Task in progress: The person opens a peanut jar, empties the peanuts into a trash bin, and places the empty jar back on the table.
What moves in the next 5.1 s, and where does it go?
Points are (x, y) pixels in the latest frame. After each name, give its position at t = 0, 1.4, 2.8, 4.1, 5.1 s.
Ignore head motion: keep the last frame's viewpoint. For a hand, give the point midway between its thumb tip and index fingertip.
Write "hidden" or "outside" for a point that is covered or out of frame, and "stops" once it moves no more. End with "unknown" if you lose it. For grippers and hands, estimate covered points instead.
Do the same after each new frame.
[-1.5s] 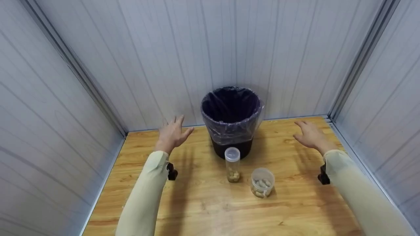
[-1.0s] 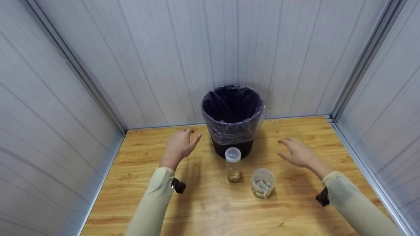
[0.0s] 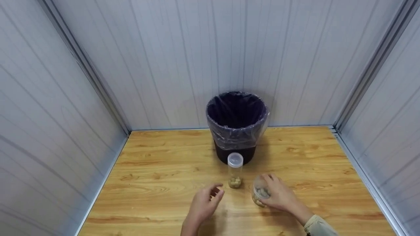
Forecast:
short wide clear jar: (261, 195) (240, 210) (244, 206) (246, 210) (236, 176)
wide translucent lid: (263, 186) (253, 205) (257, 203) (259, 206) (251, 172)
left hand: (222, 187) (233, 202) (235, 202) unknown
right hand: (258, 186) (248, 200) (257, 188) (253, 201) (248, 168)

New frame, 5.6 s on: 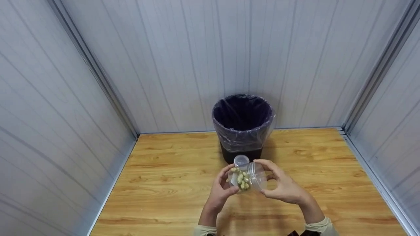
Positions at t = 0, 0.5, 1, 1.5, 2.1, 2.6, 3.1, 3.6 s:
short wide clear jar: (242, 178) (243, 180) (243, 182) (239, 183) (238, 185) (235, 190) (229, 186) (220, 165)
wide translucent lid: (258, 176) (276, 171) (304, 153) (302, 160) (307, 164) stops
left hand: (235, 175) (232, 177) (232, 180) (228, 180) (227, 182) (224, 186) (218, 183) (212, 166)
right hand: (256, 176) (273, 169) (299, 152) (299, 157) (288, 128) (255, 127) stops

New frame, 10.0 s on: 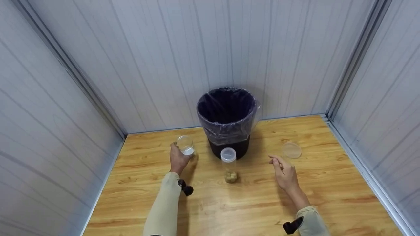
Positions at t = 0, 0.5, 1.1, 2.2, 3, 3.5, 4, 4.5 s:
short wide clear jar: (186, 146) (188, 153) stops
tall narrow clear jar: (230, 168) (230, 168) (230, 168) (230, 168) (229, 169) (232, 168) (238, 163) (237, 165)
small translucent lid: (228, 154) (228, 154) (228, 154) (228, 154) (227, 155) (241, 156) (259, 155) (258, 157)
left hand: (183, 147) (185, 153) (186, 156) (200, 172) (208, 176) (207, 165) (210, 161) (216, 166)
right hand: (270, 156) (273, 158) (271, 159) (227, 154) (222, 157) (235, 156) (252, 154) (253, 156)

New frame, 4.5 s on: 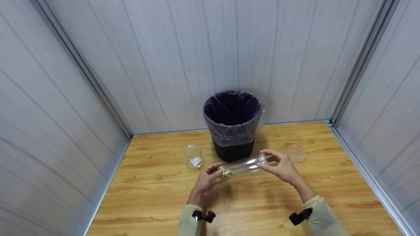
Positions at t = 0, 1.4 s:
right hand: (258, 158) (261, 149)

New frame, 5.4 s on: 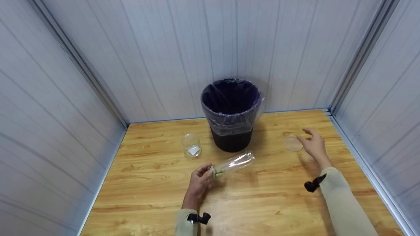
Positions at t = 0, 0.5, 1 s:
right hand: (297, 130) (257, 105) (239, 114)

